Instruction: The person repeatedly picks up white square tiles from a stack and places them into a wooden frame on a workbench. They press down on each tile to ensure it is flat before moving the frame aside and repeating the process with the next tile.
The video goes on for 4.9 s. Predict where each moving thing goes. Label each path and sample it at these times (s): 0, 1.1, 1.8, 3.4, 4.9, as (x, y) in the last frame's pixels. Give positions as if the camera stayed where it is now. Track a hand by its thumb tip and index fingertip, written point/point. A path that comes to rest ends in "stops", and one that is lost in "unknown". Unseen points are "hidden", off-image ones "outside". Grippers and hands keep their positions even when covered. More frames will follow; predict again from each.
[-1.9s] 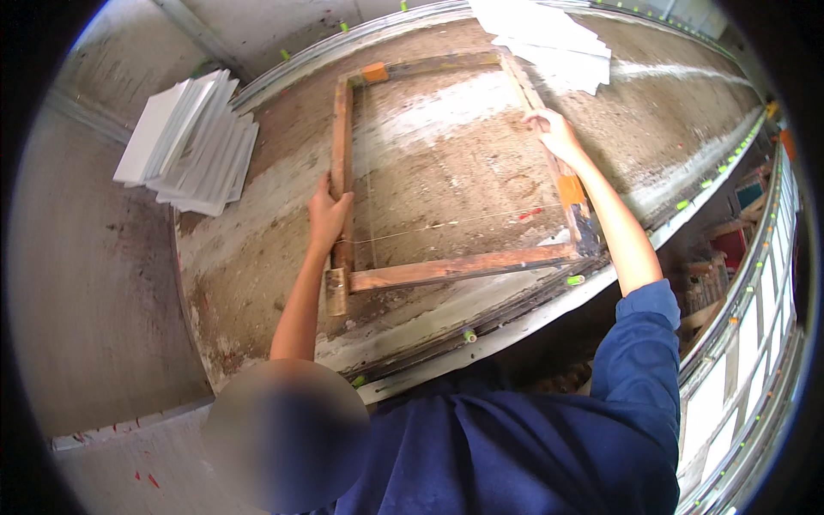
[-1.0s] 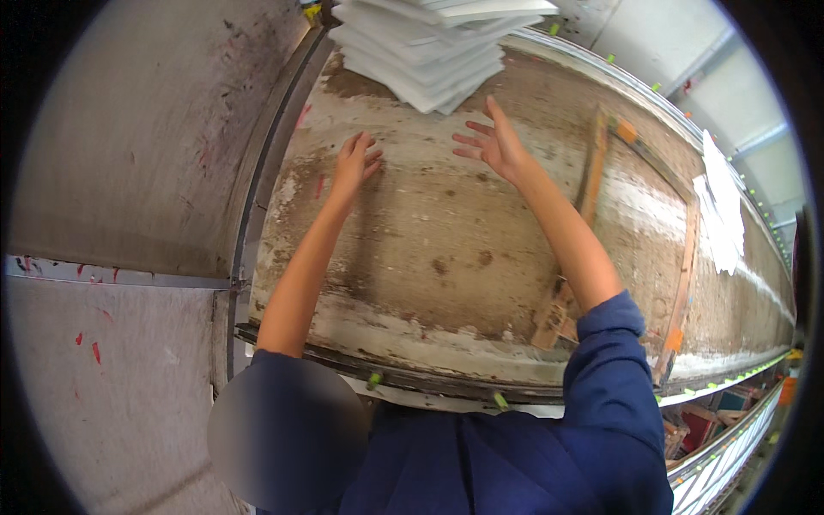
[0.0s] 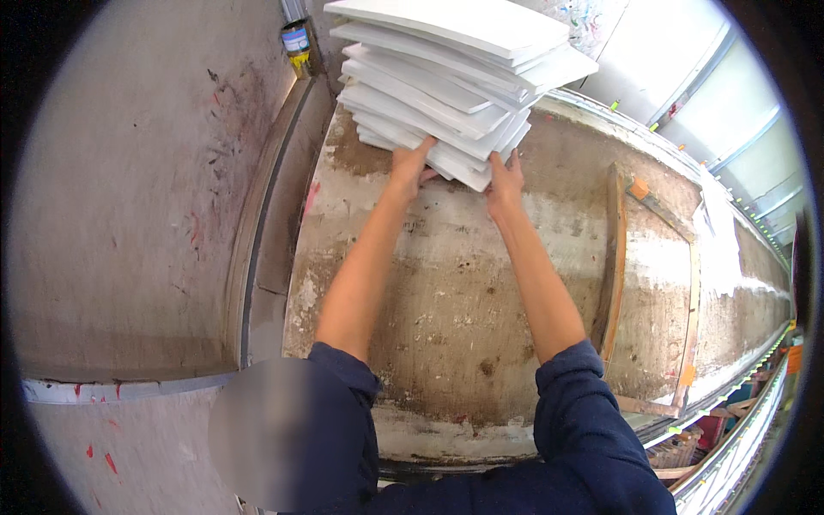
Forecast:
wooden frame: (654, 299) (654, 299) (654, 299) (638, 297) (409, 314)
tall stack of white tiles: (444, 90) (465, 70) stops
left hand: (436, 136)/(418, 141) (466, 127)/(438, 135) (459, 132)/(447, 134) (584, 295)/(570, 263) (298, 326)/(269, 290)
right hand: (489, 153)/(507, 150) (521, 135)/(519, 127) (514, 115)/(510, 110) (665, 325)/(688, 305) (543, 314)/(565, 267)

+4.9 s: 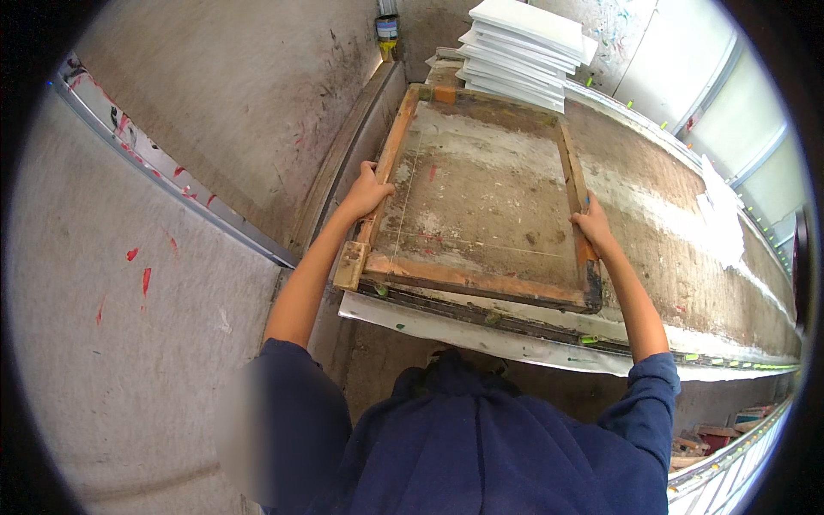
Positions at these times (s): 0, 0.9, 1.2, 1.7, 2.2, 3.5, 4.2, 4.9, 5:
wooden frame: (479, 193) (481, 201) (493, 208) stops
white square tile: hidden hidden hidden hidden hidden (740, 209) (715, 211) (512, 191) (504, 193)
left hand: (394, 189)/(374, 166) (393, 200)/(378, 179) (410, 209)/(395, 186) (404, 204)/(390, 177) (481, 203)/(468, 161) (715, 199)/(710, 178) (665, 176)/(652, 155) (433, 182)/(434, 170) (427, 192)/(429, 177)
right hand: (573, 218)/(588, 190) (559, 234)/(577, 209) (577, 247)/(594, 221) (571, 242)/(594, 218) (607, 253)/(616, 240) (731, 224)/(722, 218) (721, 234)/(714, 221) (564, 192)/(575, 179) (553, 192)/(563, 180)

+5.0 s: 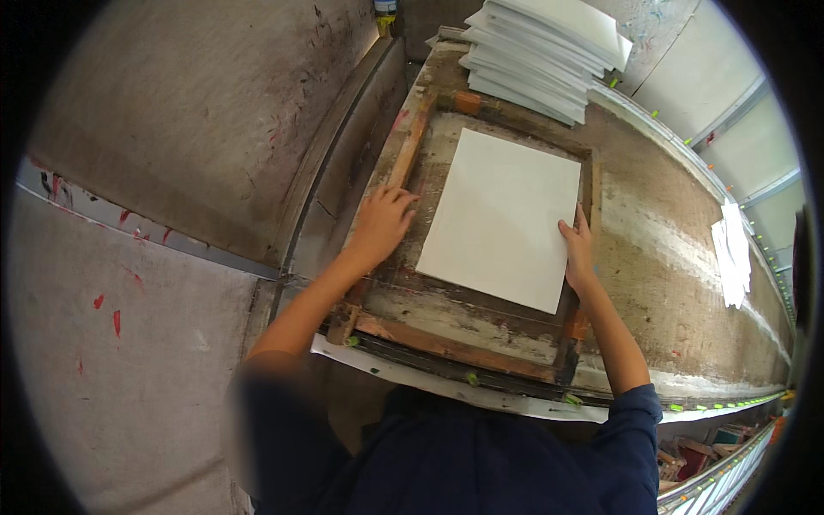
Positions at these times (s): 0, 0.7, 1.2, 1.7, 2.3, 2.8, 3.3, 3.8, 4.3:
wooden frame: (479, 232) (479, 232) (479, 232) (479, 232) (479, 232) (479, 232) (479, 232) (479, 232) (503, 231)
white square tile: (502, 219) (479, 230) stops
left hand: (411, 215)/(414, 196) (413, 223)/(409, 218) (410, 221)/(408, 217) (415, 237)/(408, 220) (471, 233)/(455, 180) (484, 211)/(471, 161) (467, 271)/(456, 214) (422, 244)/(425, 197) (389, 205)/(393, 148)
right hand: (559, 221)/(571, 203) (536, 232)/(550, 217) (529, 232)/(550, 214) (524, 235)/(547, 221) (509, 225)/(530, 197) (488, 188)/(490, 162) (481, 261)/(498, 226) (536, 261)/(556, 227) (587, 270)/(611, 227)

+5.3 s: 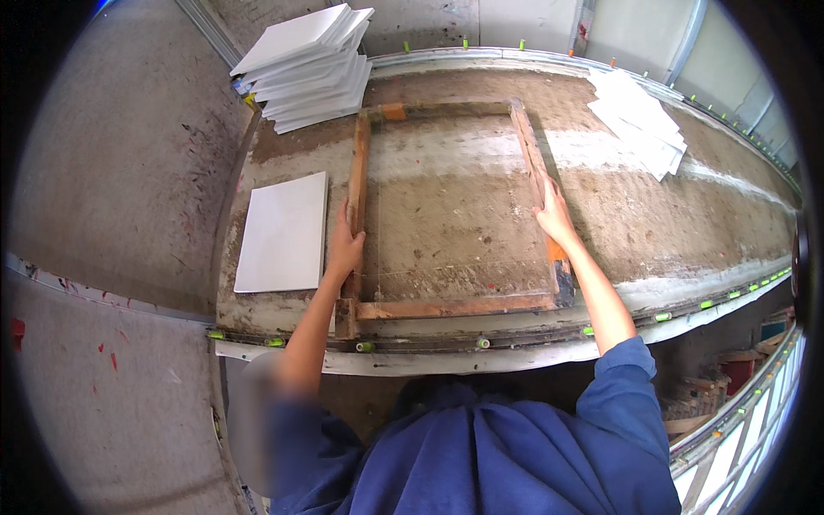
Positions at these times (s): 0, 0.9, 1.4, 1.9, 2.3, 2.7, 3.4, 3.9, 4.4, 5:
white square tile: (640, 109) (640, 109) (640, 109) (647, 111) (573, 130) (467, 182) (439, 219) stops
left hand: (361, 234)/(344, 197) (420, 233)/(410, 188) (592, 117)/(573, 103) (617, 130)/(591, 99) (471, 166)/(440, 146) (370, 223)/(371, 208) (390, 238)/(384, 233) (387, 241)/(384, 234) (385, 242)/(384, 234) (410, 249)/(393, 241)
right hand: (538, 208)/(540, 166) (568, 207)/(582, 181) (642, 151)/(649, 145) (654, 133)/(660, 149) (608, 129)/(615, 123) (507, 160)/(522, 138) (482, 202)/(500, 177) (474, 195)/(492, 165) (477, 203)/(494, 175) (472, 212)/(477, 189)

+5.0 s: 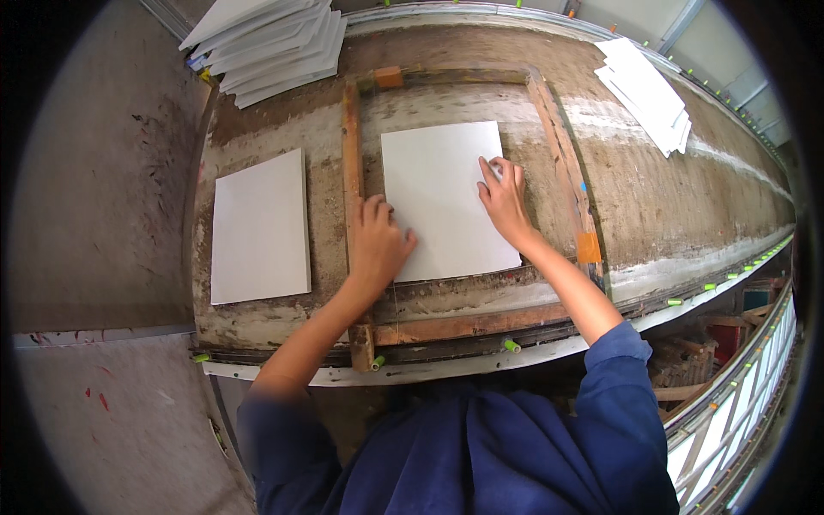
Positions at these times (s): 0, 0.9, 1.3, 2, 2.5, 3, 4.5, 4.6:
wooden frame: (463, 200) (463, 200) (463, 200) (463, 200) (487, 175) (576, 181) (581, 164) (581, 164)
left hand: (412, 234)/(390, 225) (441, 140)/(417, 114) (424, 150)/(386, 130) (415, 238)/(391, 191) (373, 178)/(367, 119) (485, 201)/(482, 151) (655, 116)/(630, 121) (657, 114)/(635, 118)
right hand: (479, 187)/(484, 160) (442, 128)/(448, 104) (461, 139)/(484, 117) (530, 191)/(544, 151) (584, 169)/(598, 128) (628, 176)/(638, 143) (665, 125)/(652, 133) (665, 122)/(651, 130)

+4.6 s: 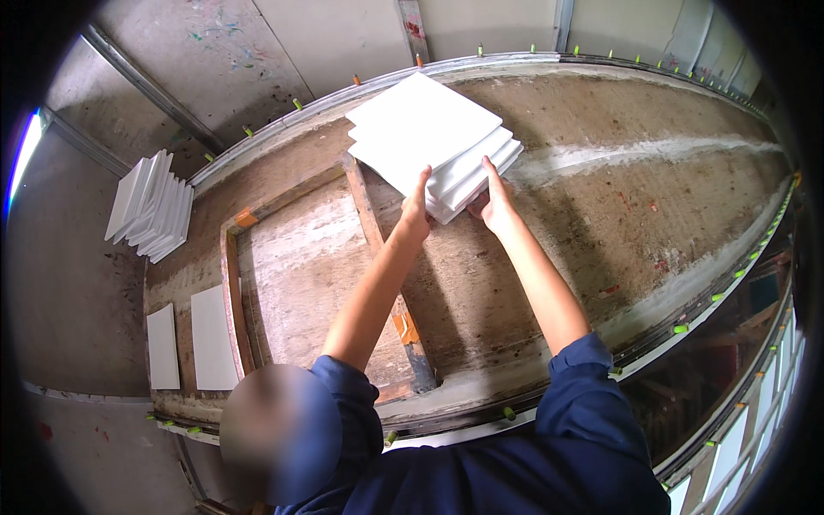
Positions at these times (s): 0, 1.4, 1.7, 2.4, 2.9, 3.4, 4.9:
wooden frame: (313, 286) (313, 286) (313, 286) (329, 297) (370, 304) (362, 311) (351, 316)
short stack of white tiles: (433, 147) (190, 314) (192, 321) stops
white square tile: (425, 125) (177, 300) (179, 309) (174, 317) (174, 317) (174, 317) (198, 313)
left hand: (429, 166)/(433, 177) (182, 350)/(200, 342) (199, 356)/(195, 354) (268, 337)/(241, 311) (294, 334)/(268, 303) (295, 341)/(271, 309) (194, 336)/(175, 314)
right hand: (481, 159)/(484, 172) (210, 297)/(230, 283) (221, 323)/(235, 300) (426, 260)/(440, 221) (472, 269)/(486, 235) (476, 279)/(491, 244) (255, 310)/(256, 259)

